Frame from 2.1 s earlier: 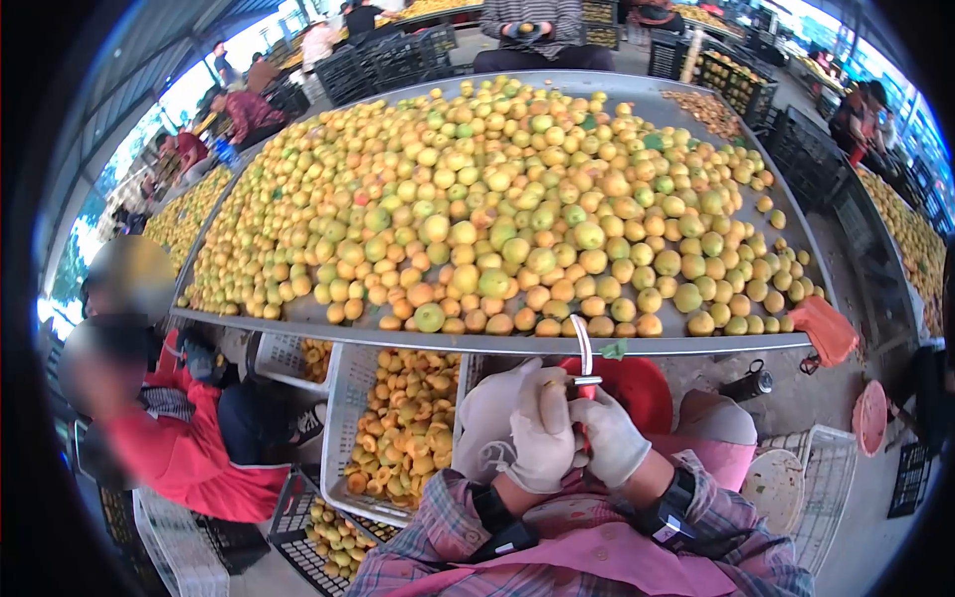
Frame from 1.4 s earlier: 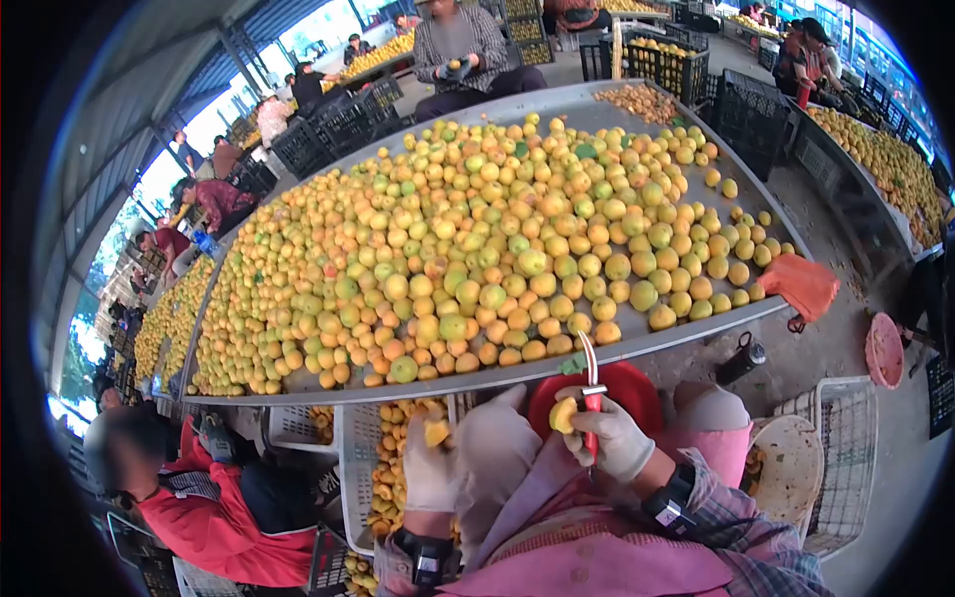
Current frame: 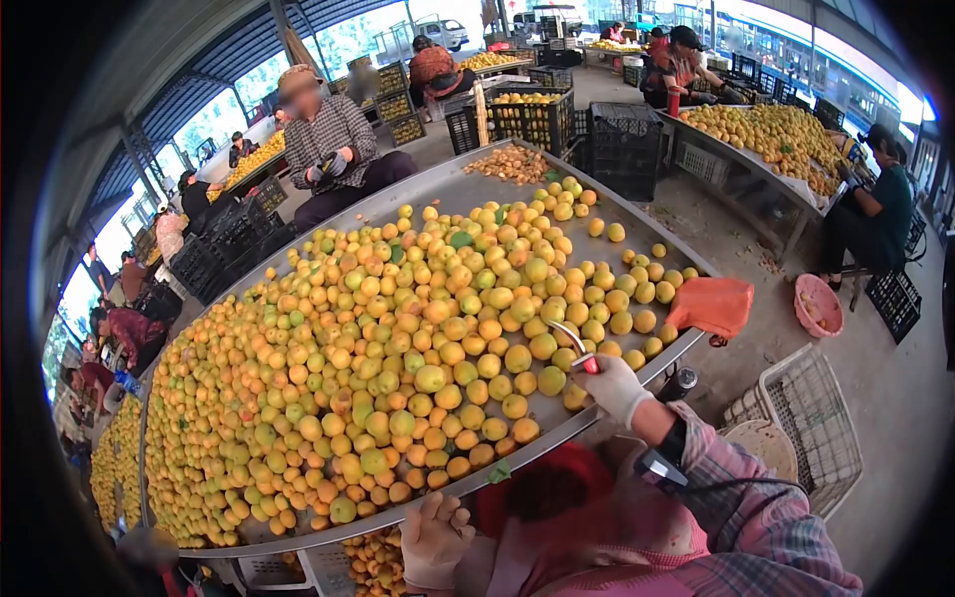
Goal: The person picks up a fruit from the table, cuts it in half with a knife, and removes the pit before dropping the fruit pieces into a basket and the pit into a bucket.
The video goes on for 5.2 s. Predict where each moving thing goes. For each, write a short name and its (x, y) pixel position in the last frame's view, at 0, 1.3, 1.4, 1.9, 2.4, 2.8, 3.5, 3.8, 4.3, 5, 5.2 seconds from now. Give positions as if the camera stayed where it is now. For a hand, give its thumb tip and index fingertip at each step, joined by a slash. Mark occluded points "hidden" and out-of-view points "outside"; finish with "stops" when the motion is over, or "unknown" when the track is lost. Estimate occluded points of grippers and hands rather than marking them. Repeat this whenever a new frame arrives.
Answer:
red-handled curved pitting knife: (585, 360) (549, 344) (542, 374) (506, 511) (512, 526) (489, 531) (490, 541) (491, 537) (509, 537) (498, 538) (509, 539)
yellow-green apricot: (576, 396) (550, 390) (534, 396) (489, 520) (463, 527) (462, 516) (467, 524) (473, 519) (489, 526) (477, 518) (485, 521)
left hand: (406, 510)/(436, 495) (395, 505)/(425, 487) (399, 505)/(428, 488) (479, 542)/(484, 510) (422, 543)/(461, 521) (483, 544)/(463, 526) (442, 541)/(468, 525) (453, 539)/(474, 516) (477, 545)/(483, 517) (468, 552)/(471, 521) (483, 549)/(454, 519)
right hand: (578, 377)/(574, 373) (540, 367)/(541, 339) (524, 400)/(529, 386) (486, 526)/(489, 516) (505, 534)/(508, 535) (487, 545)/(485, 528) (487, 548)/(482, 510) (484, 546)/(479, 509) (505, 547)/(494, 508) (490, 548)/(480, 505) (499, 549)/(483, 505)

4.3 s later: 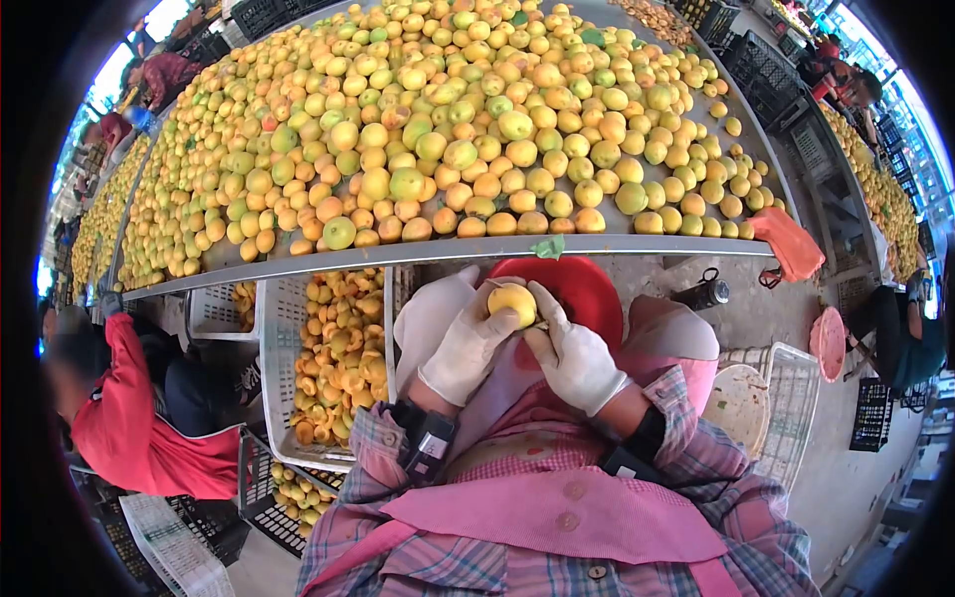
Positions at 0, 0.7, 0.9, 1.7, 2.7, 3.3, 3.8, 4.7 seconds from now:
red-handled curved pitting knife: (542, 324) (550, 309) (565, 315) (561, 317) (565, 335) hidden hidden (564, 349)
yellow-green apricot: (512, 306) (520, 280) (528, 287) (524, 288) (532, 308) (546, 349) (533, 310) (538, 335)
left hand: (516, 310)/(524, 284) (528, 301)/(532, 268) (537, 311)/(516, 254) (527, 306)/(527, 265) (570, 331)/(533, 287) (574, 366)/(557, 328) (546, 335)/(547, 318) (551, 346)/(542, 334)
right hand: (529, 336)/(541, 280) (530, 320)/(552, 254) (544, 325)/(557, 255) (541, 330)/(555, 257) (532, 350)/(534, 268) (550, 379)/(524, 319) (539, 364)/(522, 284) (538, 373)/(524, 311)

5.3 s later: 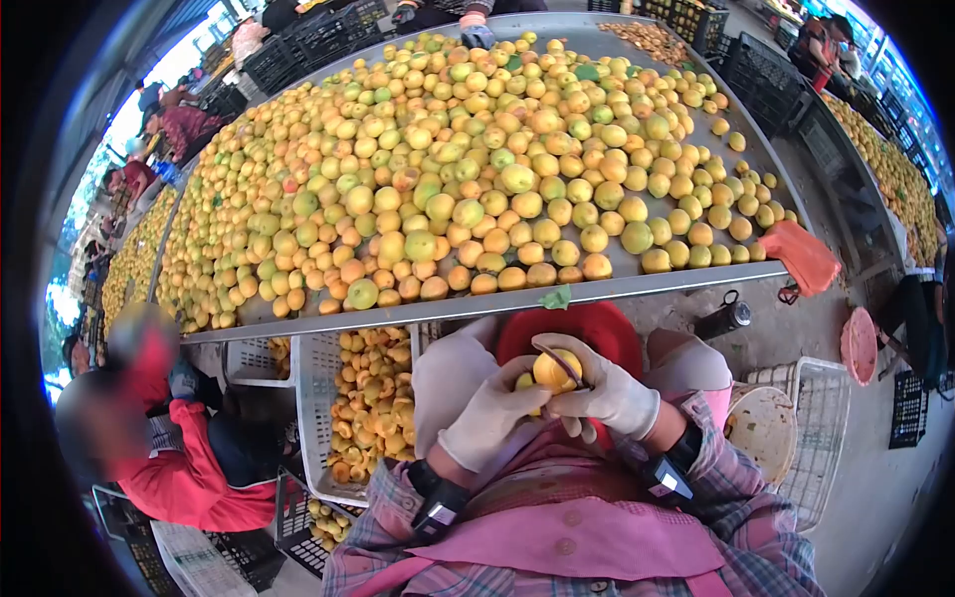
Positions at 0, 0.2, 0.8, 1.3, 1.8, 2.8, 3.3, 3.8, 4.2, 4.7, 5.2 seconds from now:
red-handled curved pitting knife: (577, 385) (557, 398) (595, 394) (711, 325) (693, 373) (576, 359) (661, 328) (707, 352) (701, 355) (672, 367) (721, 332)
yellow-green apricot: (554, 373) (530, 383) (356, 434) (518, 383) (571, 398) (544, 387) (552, 375) (566, 387) (568, 394) (565, 396) (571, 403)
left hand: (545, 393)/(557, 370) (528, 388)/(532, 374) (344, 417)/(361, 419) (474, 329)/(538, 363) (585, 393)/(569, 353) (519, 346)/(551, 352) (568, 377)/(569, 355) (589, 405)/(592, 374) (596, 416)/(591, 388) (598, 415)/(595, 400) (594, 424)/(593, 401)
right hand: (557, 410)/(539, 344) (544, 422)/(529, 356) (588, 396)/(586, 417) (681, 290)/(665, 339) (618, 364)/(636, 364) (551, 385)/(549, 358) (635, 316)/(620, 334) (668, 322)/(663, 362) (654, 331)/(653, 372) (619, 360)/(623, 366) (679, 317)/(680, 357)

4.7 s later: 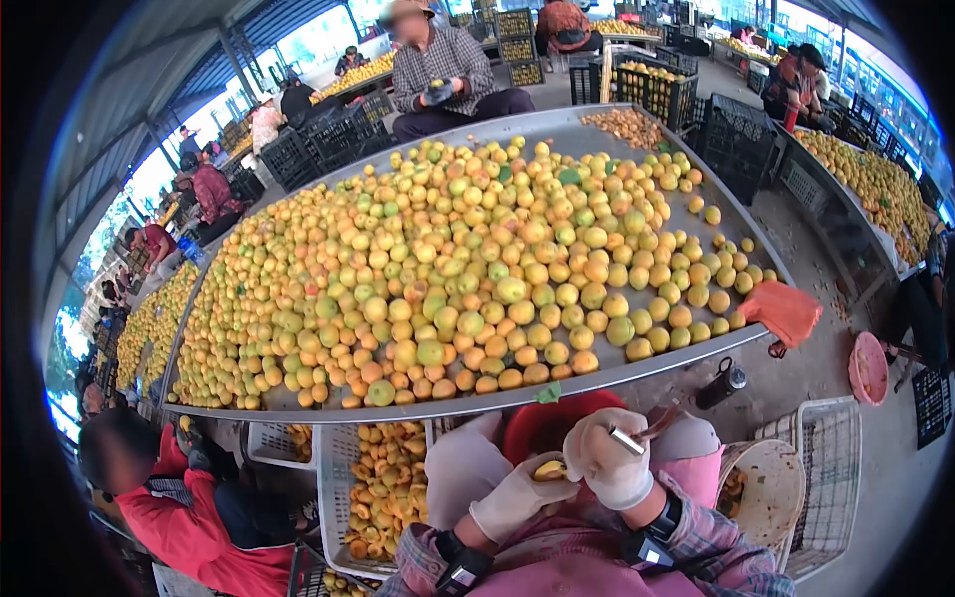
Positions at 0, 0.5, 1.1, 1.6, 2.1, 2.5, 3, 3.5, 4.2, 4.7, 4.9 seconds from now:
red-handled curved pitting knife: (628, 440) (666, 408) (648, 424) (628, 451) (615, 428) (622, 418) (631, 402) (630, 427) (607, 409) (629, 396) (607, 402)
yellow-green apricot: (551, 472) (557, 478) (555, 466) (551, 466) (556, 480) (570, 489) (576, 495) (563, 483) (552, 477) (534, 466) (505, 451)
left hand: (578, 485)/(577, 474) (578, 493)/(577, 475) (576, 485)/(577, 461) (581, 483)/(572, 461) (585, 499)/(573, 474) (591, 509)/(585, 485) (589, 523)/(587, 487) (572, 486)/(573, 475) (558, 492)/(537, 438) (543, 472)/(543, 441) (492, 429)/(518, 436)
right hand: (583, 439)/(586, 444) (628, 401)/(633, 432) (619, 410)/(615, 441) (563, 450)/(577, 457) (576, 439)/(577, 450) (588, 430)/(596, 455) (620, 391)/(618, 438) (603, 419)/(598, 453) (586, 385)/(574, 425) (619, 368)/(597, 395) (585, 395)/(578, 403)

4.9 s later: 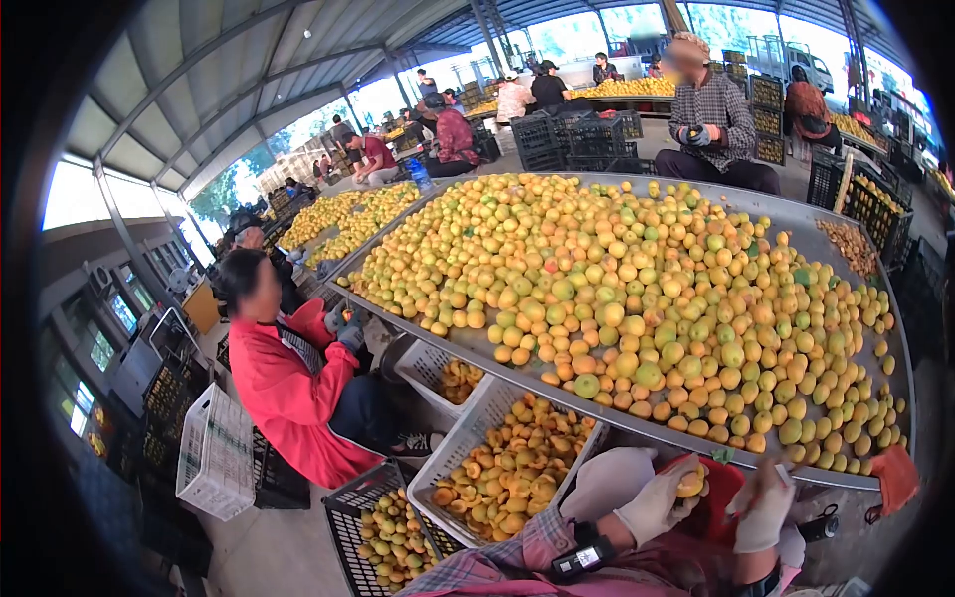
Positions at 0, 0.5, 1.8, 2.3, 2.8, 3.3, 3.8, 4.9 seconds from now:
red-handled curved pitting knife: (782, 473) (713, 471) (754, 506) (808, 474) (813, 365) (799, 358) (810, 436) (814, 447)
left hand: (692, 457)/(703, 473) (695, 467)/(689, 454) (491, 483)/(490, 486) (577, 432)/(579, 436) (680, 436)/(701, 441) (671, 425)/(694, 434) (661, 441)/(690, 442) (640, 451)/(669, 451)
right hand: (772, 461)/(762, 465) (692, 480)/(682, 482) (743, 508)/(742, 496) (797, 472)/(791, 468) (803, 370)/(814, 360) (789, 368)/(801, 360) (795, 434)/(796, 432) (809, 445)/(805, 440)

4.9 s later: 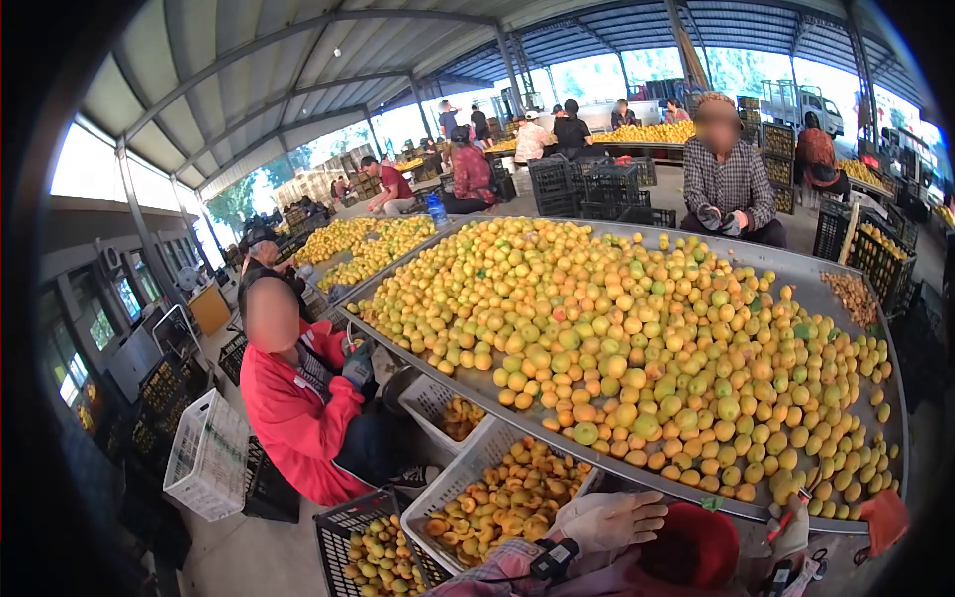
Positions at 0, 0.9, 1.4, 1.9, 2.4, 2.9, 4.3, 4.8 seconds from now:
red-handled curved pitting knife: (801, 496) (799, 497) (795, 501) (718, 533) (734, 542) (718, 541) (710, 533) (726, 535)
yellow apricot: (782, 487) (781, 491) (776, 499) (702, 520) (696, 526) (691, 534) (692, 543) (704, 533)
left hand: (632, 498)/(660, 498) (637, 498)/(662, 497) (635, 503)/(666, 501) (693, 523)/(708, 530) (693, 540)/(704, 516) (693, 552)/(703, 521) (697, 560)/(707, 526) (708, 546)/(716, 522)
right hand: (796, 494)/(793, 489) (793, 493)/(789, 491) (782, 498)/(778, 499) (692, 534)/(711, 509) (727, 538)/(723, 525) (726, 540)/(710, 529) (702, 541)/(712, 518) (744, 524)/(716, 558)

